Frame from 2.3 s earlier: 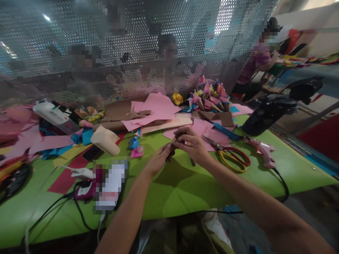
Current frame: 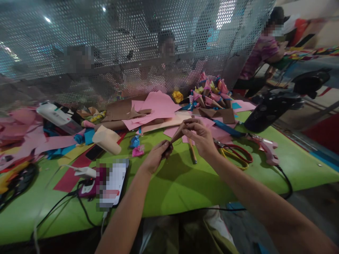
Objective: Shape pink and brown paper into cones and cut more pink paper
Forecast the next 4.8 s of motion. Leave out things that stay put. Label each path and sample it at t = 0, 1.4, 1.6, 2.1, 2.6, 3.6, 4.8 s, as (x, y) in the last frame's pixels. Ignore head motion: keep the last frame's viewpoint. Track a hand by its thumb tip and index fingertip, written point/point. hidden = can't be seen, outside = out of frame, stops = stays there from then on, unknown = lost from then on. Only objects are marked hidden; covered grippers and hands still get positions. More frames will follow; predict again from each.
brown paper cone: (177, 135) (174, 149) (175, 152) (165, 140) (169, 137) (163, 136) (164, 143)
left hand: (172, 142)/(171, 149) (173, 146)/(174, 143) (172, 147)/(172, 146) (159, 137)/(157, 139) (166, 139)/(159, 141) (166, 139)/(160, 138) (161, 141)/(158, 138)
right hand: (183, 129)/(184, 132) (173, 147)/(174, 149) (173, 150)/(172, 150) (169, 149)/(166, 132) (175, 138)/(170, 136) (173, 139)/(173, 136) (173, 141)/(174, 139)

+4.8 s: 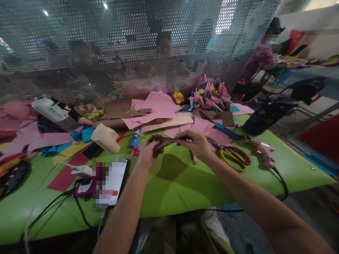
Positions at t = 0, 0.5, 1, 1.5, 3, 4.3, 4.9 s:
left hand: (162, 141)/(159, 138) (156, 137)/(162, 134) (164, 143)/(164, 140) (161, 143)/(160, 140) (162, 144)/(165, 145) (167, 141)/(164, 138) (166, 140)/(164, 138)
right hand: (175, 141)/(175, 139) (179, 135)/(180, 135) (179, 138)/(179, 137) (178, 140)/(178, 136) (174, 144)/(174, 145) (175, 141)/(177, 141) (175, 136)/(179, 144)

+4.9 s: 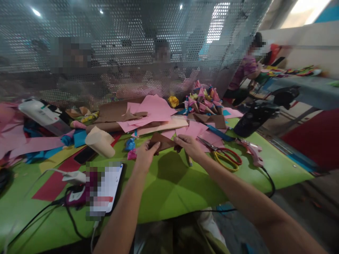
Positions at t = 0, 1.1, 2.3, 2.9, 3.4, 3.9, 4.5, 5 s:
brown paper cone: (162, 142) (154, 140) (164, 147) (164, 148) (165, 148) (166, 149) (165, 149) (163, 148)
pink hot glue gun: (253, 150) (272, 152) (181, 140) stops
left hand: (162, 142)/(159, 141) (155, 141)/(152, 138) (161, 150)/(159, 150) stops
right hand: (170, 139)/(175, 146) (254, 148)/(264, 153) (177, 147)/(182, 150) (177, 146)/(181, 149) (178, 147)/(185, 151) (179, 148)/(185, 150) (180, 148)/(184, 148) (179, 149)/(186, 153)

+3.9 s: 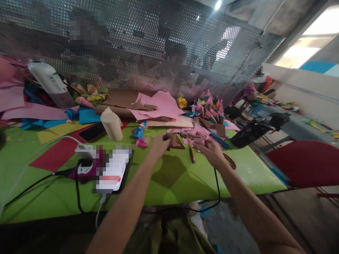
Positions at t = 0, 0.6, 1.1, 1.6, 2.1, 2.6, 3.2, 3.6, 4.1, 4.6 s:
brown paper cone: (175, 143) (175, 142) (174, 140) (174, 139) (173, 138) (173, 138) (172, 138) stops
pink hot glue gun: (198, 135) (197, 136) (197, 135) (199, 137) (199, 137) (200, 138) (200, 139) (199, 140) (201, 141) (203, 142)
right hand: (191, 142)/(193, 146) (192, 142)/(192, 145) (191, 143)/(195, 149) (193, 145)/(197, 150) (193, 145)/(196, 150) (194, 146)/(194, 147) (194, 147)/(200, 153) (195, 149)/(199, 154) (197, 150)/(202, 155) (197, 150)/(203, 155)

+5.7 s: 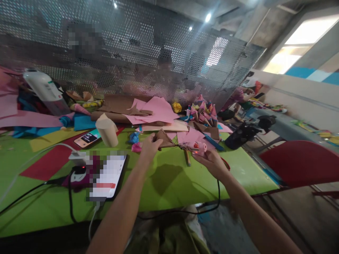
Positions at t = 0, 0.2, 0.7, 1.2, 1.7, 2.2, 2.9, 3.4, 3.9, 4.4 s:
brown paper cone: (164, 139) (163, 139) (165, 141) (164, 137) (166, 137) (168, 138) (174, 143) (177, 143) (176, 144) (177, 146)
pink hot glue gun: (197, 146) (197, 146) (196, 144) (230, 143) (253, 159) (252, 163) stops
left hand: (163, 140)/(160, 141) (162, 140)/(160, 141) (166, 141)/(164, 140) (164, 137)/(161, 137) (167, 137)/(163, 136) (170, 139)/(166, 137) (176, 144)/(174, 140) (174, 143)/(175, 140) (175, 144)/(175, 139) (174, 145)/(177, 141)
right hand: (192, 154)/(195, 157) (192, 155)/(195, 158) (191, 152)/(195, 157) (222, 148)/(220, 150) (244, 158)/(250, 165) (224, 149)/(223, 149) (181, 144)/(181, 145) stops

